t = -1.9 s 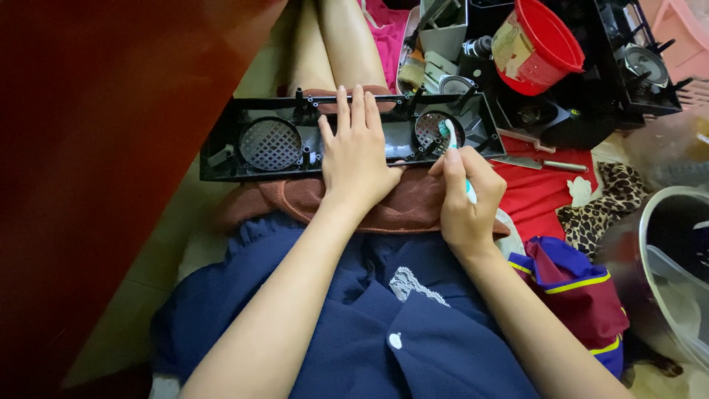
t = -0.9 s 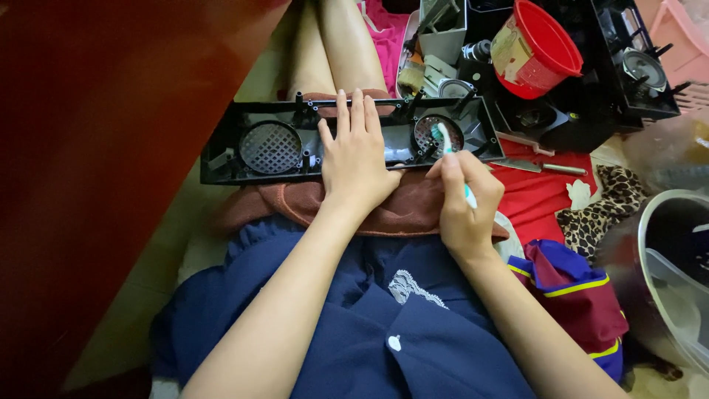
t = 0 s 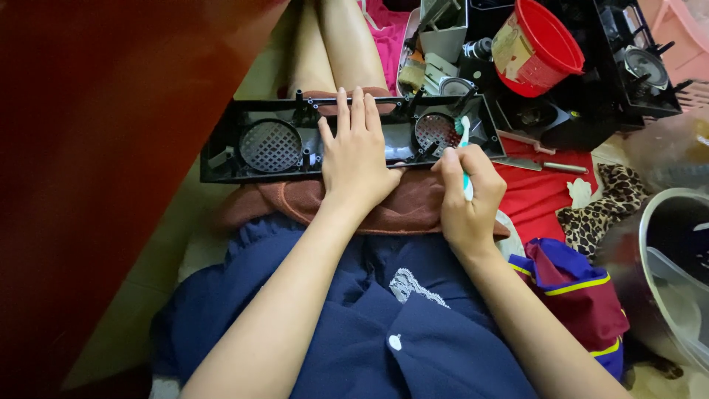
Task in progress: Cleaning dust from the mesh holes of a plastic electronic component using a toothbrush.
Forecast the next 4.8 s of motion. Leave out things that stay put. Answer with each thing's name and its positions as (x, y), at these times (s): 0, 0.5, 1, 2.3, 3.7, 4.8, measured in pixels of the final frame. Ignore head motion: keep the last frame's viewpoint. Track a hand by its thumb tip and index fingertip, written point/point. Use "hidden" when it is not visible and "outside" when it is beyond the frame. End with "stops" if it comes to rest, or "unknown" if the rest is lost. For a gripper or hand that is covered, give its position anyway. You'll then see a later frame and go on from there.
right hand: (450, 149)/(433, 170) (453, 148)/(435, 168) (449, 150)/(432, 171) (462, 147)/(467, 146) (455, 150)/(445, 157) (443, 152)/(431, 171)

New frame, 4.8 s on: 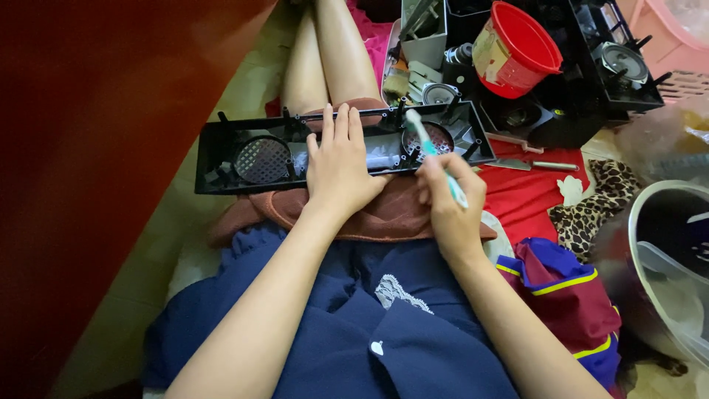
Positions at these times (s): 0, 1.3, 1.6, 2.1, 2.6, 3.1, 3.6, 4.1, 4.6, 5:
white and teal toothbrush: (436, 158) (445, 157) (443, 158) (442, 160) (441, 159) (439, 162) (445, 160) (435, 173) (430, 172) (423, 166)
right hand: (426, 158)/(416, 177) (444, 156)/(426, 169) (445, 155)/(425, 171) (450, 156)/(426, 177) (446, 156)/(423, 173) (445, 156)/(422, 177) (445, 157)/(424, 180) (429, 172)/(416, 193) (429, 169)/(410, 188) (407, 179)/(398, 178)

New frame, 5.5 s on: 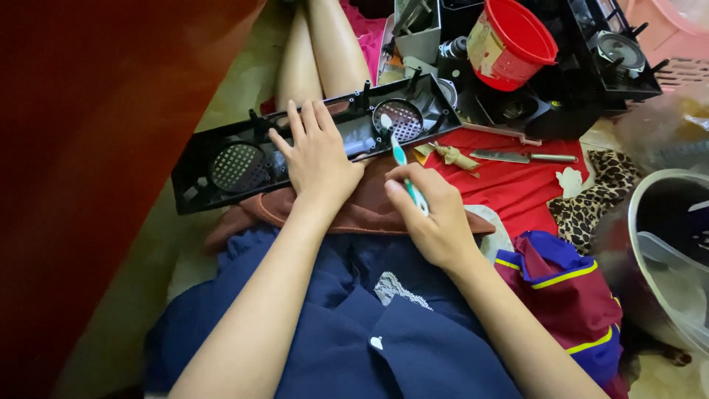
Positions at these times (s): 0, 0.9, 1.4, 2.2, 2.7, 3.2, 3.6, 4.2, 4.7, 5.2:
white and teal toothbrush: (403, 165) (414, 156) (413, 158) (410, 161) (403, 164) (414, 159) (414, 158) (403, 164) (417, 165) (418, 167)
right hand: (389, 186)/(383, 180) (395, 182)/(391, 172) (398, 178)/(389, 169) (387, 183)/(384, 175) (382, 189)/(379, 181) (395, 178)/(391, 170) (394, 178)/(390, 169) (391, 183)/(382, 176) (404, 174)/(393, 169) (407, 174)/(391, 177)

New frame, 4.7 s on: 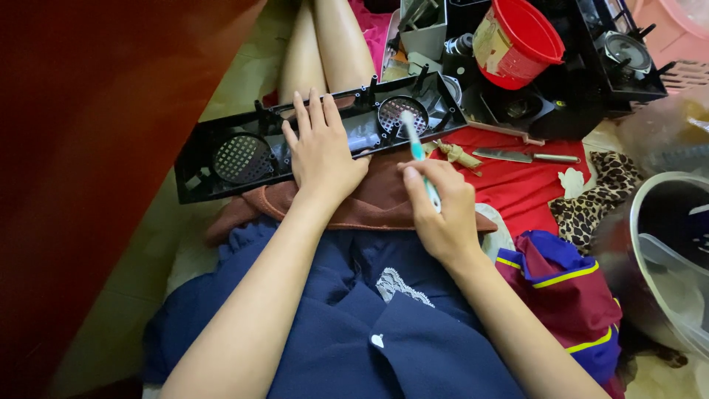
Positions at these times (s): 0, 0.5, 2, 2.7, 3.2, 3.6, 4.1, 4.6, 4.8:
left hand: (366, 156)/(327, 98) (364, 157)/(326, 99) (381, 162)/(336, 98) stops
right hand: (407, 170)/(396, 166) (411, 170)/(394, 173) (416, 169)/(401, 173) (413, 167)/(399, 172) (409, 167)/(402, 173) (418, 168)/(400, 189) (428, 165)/(407, 186) (415, 169)/(399, 198) (435, 161)/(411, 190)

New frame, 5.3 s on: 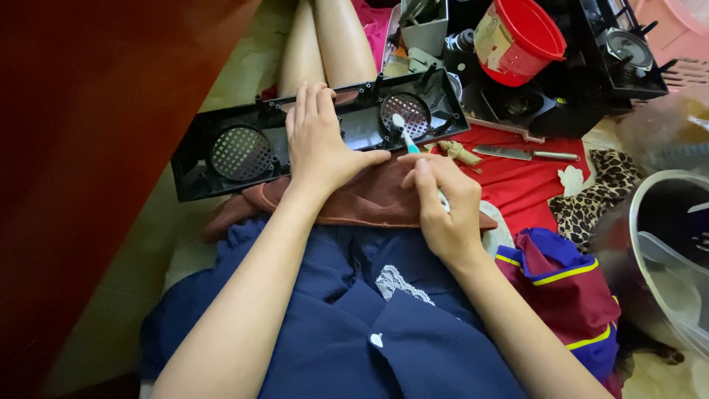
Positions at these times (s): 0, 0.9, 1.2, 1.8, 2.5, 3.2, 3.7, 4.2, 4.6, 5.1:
white and teal toothbrush: (421, 163) (431, 161) (435, 159) (426, 162) (410, 138) (409, 153) (418, 153) (426, 151) (428, 148) (432, 149)
right hand: (422, 160)/(402, 188) (424, 161)/(409, 184) (428, 160)/(410, 183) (424, 162)/(407, 189) (391, 144)/(396, 151) (390, 143)/(398, 183) (404, 139)/(412, 185) (420, 132)/(424, 179) (424, 127)/(419, 171) (439, 127)/(425, 176)

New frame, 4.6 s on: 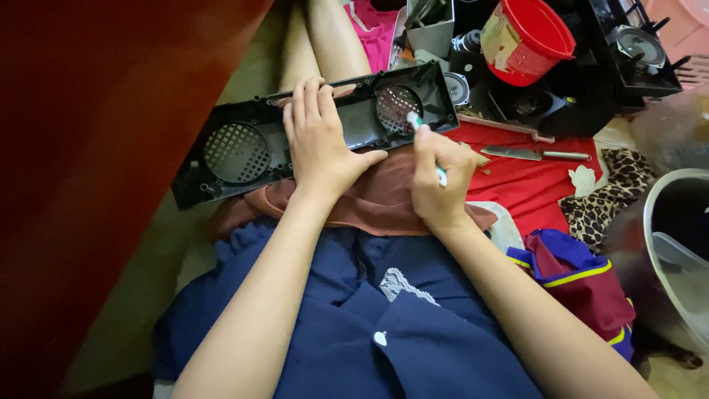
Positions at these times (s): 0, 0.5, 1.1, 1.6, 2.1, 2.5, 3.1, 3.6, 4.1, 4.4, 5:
white and teal toothbrush: (428, 149) (431, 149) (434, 149) (427, 155) (434, 153) (433, 154) (418, 163) (422, 159) (427, 155) stops
right hand: (423, 127)/(419, 171) (438, 126)/(424, 176) (436, 128)/(425, 177) (430, 129)/(419, 179) (438, 128)/(426, 179) (439, 129)/(427, 179) (410, 137)/(412, 187) (414, 134)/(416, 183) (427, 130)/(422, 181) stops

